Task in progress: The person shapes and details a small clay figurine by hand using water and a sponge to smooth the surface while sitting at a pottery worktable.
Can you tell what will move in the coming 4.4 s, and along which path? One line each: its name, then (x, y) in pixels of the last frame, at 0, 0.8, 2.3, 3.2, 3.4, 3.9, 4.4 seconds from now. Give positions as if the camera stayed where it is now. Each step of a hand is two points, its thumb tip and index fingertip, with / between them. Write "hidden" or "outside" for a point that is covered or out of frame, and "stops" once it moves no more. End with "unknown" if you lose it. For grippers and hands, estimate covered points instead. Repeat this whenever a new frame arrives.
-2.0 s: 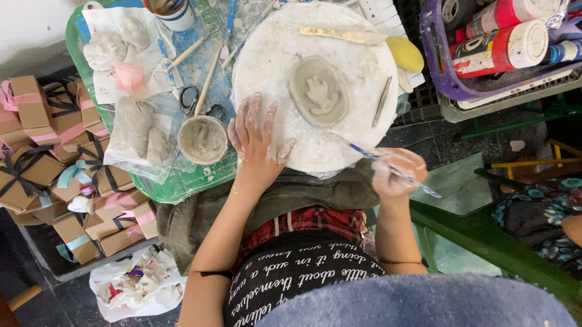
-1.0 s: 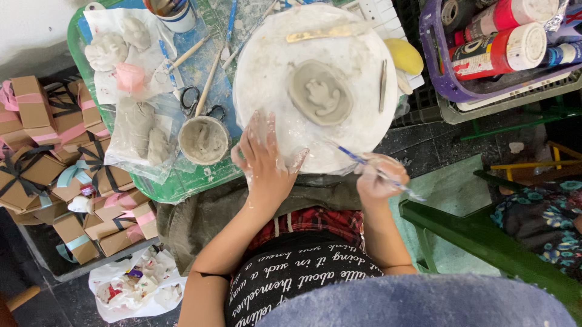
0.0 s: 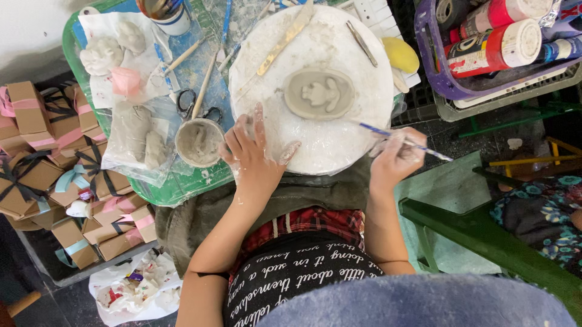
blue-handled paintbrush: (398, 140) (378, 146) (419, 132) (371, 150) (359, 146) (388, 148) (395, 153)
left hand: (300, 144)/(257, 107) (302, 145)/(260, 106) (304, 149)/(262, 110) (290, 147)/(271, 119) (285, 146)/(267, 119) (297, 148)/(271, 113) (277, 160)/(254, 130)
right hand: (399, 132)/(398, 131) (382, 142)/(385, 141) (429, 127)/(429, 126) (374, 145)/(377, 143) (359, 143)/(363, 139) (390, 143)/(396, 139) (397, 148)/(407, 145)

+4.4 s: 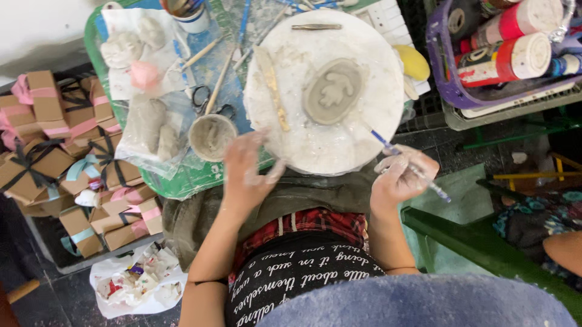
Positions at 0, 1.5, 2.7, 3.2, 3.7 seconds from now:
blue-handled paintbrush: (402, 160) (261, 172) (271, 160) (249, 149) (261, 161)
left hand: (286, 160)/(266, 129) (242, 162)/(185, 138) (237, 159)/(244, 151) (229, 149)/(229, 142) (245, 153)/(234, 150)
right hand: (404, 155)/(414, 153) (258, 176)/(264, 170) (289, 166)/(290, 158) (309, 161)/(313, 156) (303, 162)/(302, 138)

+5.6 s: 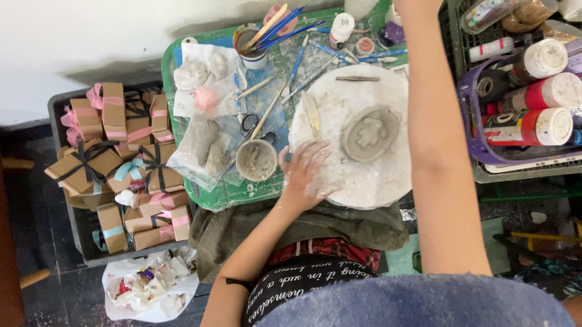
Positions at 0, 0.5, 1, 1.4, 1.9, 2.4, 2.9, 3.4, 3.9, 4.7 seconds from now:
blue-handled paintbrush: hidden (335, 61) (269, 113) (296, 135) (384, 193) (378, 192) (385, 195) (392, 187) (405, 186) (402, 182)
round white pottery turntable: (356, 135) (356, 135) (356, 135) (356, 135) (356, 135) (367, 127) stops
left hand: (344, 186)/(328, 152) (283, 170)/(236, 141) (281, 170)/(236, 141) (284, 173)/(244, 149) (325, 172)/(320, 148) (338, 177)/(323, 145) (337, 177)/(322, 144) stops

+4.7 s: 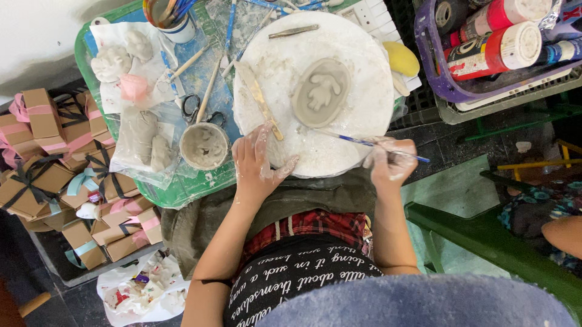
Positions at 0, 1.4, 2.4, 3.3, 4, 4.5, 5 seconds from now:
blue-handled paintbrush: (371, 144) (382, 160) (370, 154) (373, 159) (445, 132) hidden hidden
left hand: (297, 158)/(267, 124) (275, 159)/(267, 136) (272, 164)/(266, 148) (272, 159)/(264, 142) (272, 161)/(263, 143) (279, 173)/(264, 154) (210, 176)/(167, 146)
right hand: (380, 144)/(389, 143) (391, 161)/(400, 161) (370, 156)/(387, 158) (373, 157)/(373, 167) (440, 114)/(440, 118) unknown

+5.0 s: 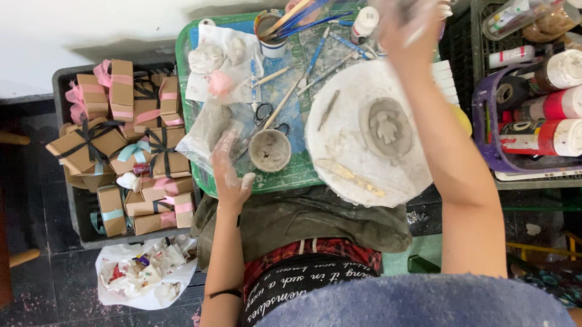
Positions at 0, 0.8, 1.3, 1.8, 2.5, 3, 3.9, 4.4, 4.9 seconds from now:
blue-handled paintbrush: hidden (295, 125) (425, 168) (429, 187) (413, 186) (408, 189) (436, 199) (415, 191) (432, 192)
flat wooden modeling knife: (351, 177) (351, 177) (351, 177) (351, 177) (372, 174) (406, 66) (422, 71) stops
left hand: (261, 171)/(232, 134) (283, 174)/(247, 134) (332, 187)/(322, 150) (347, 188)/(340, 150) (331, 178)/(339, 168) (357, 83)/(350, 73) (336, 176)/(335, 154) stops

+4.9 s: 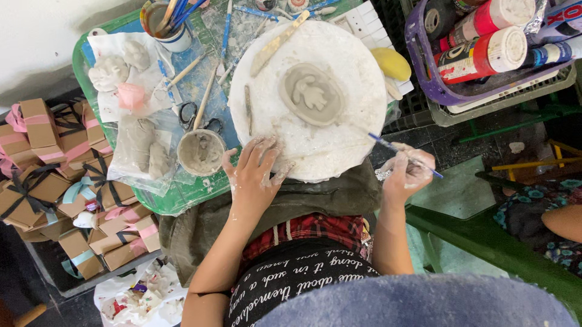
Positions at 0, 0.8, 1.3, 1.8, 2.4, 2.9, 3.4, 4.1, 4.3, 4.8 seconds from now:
blue-handled paintbrush: (397, 152) (397, 139) (402, 139) (392, 138) (401, 139) (394, 130) (338, 152) (343, 153) (375, 156) (336, 153)
left hand: (286, 168)/(277, 150) (290, 174)/(285, 156) (290, 173)/(284, 156) (290, 173)/(284, 156) (289, 173)/(283, 156) (287, 176)/(284, 159) (293, 174)/(286, 157) (300, 178)/(294, 163) (300, 178)/(294, 162) (317, 184)/(309, 162)
right hand: (399, 154)/(408, 153) (404, 143)/(412, 142) (406, 137)/(418, 136) (399, 137)/(413, 137) (402, 137)/(415, 135) (396, 130)/(410, 128) (341, 155)/(348, 159) (347, 155)/(353, 158) (373, 156)/(381, 158) (340, 155)/(346, 158)

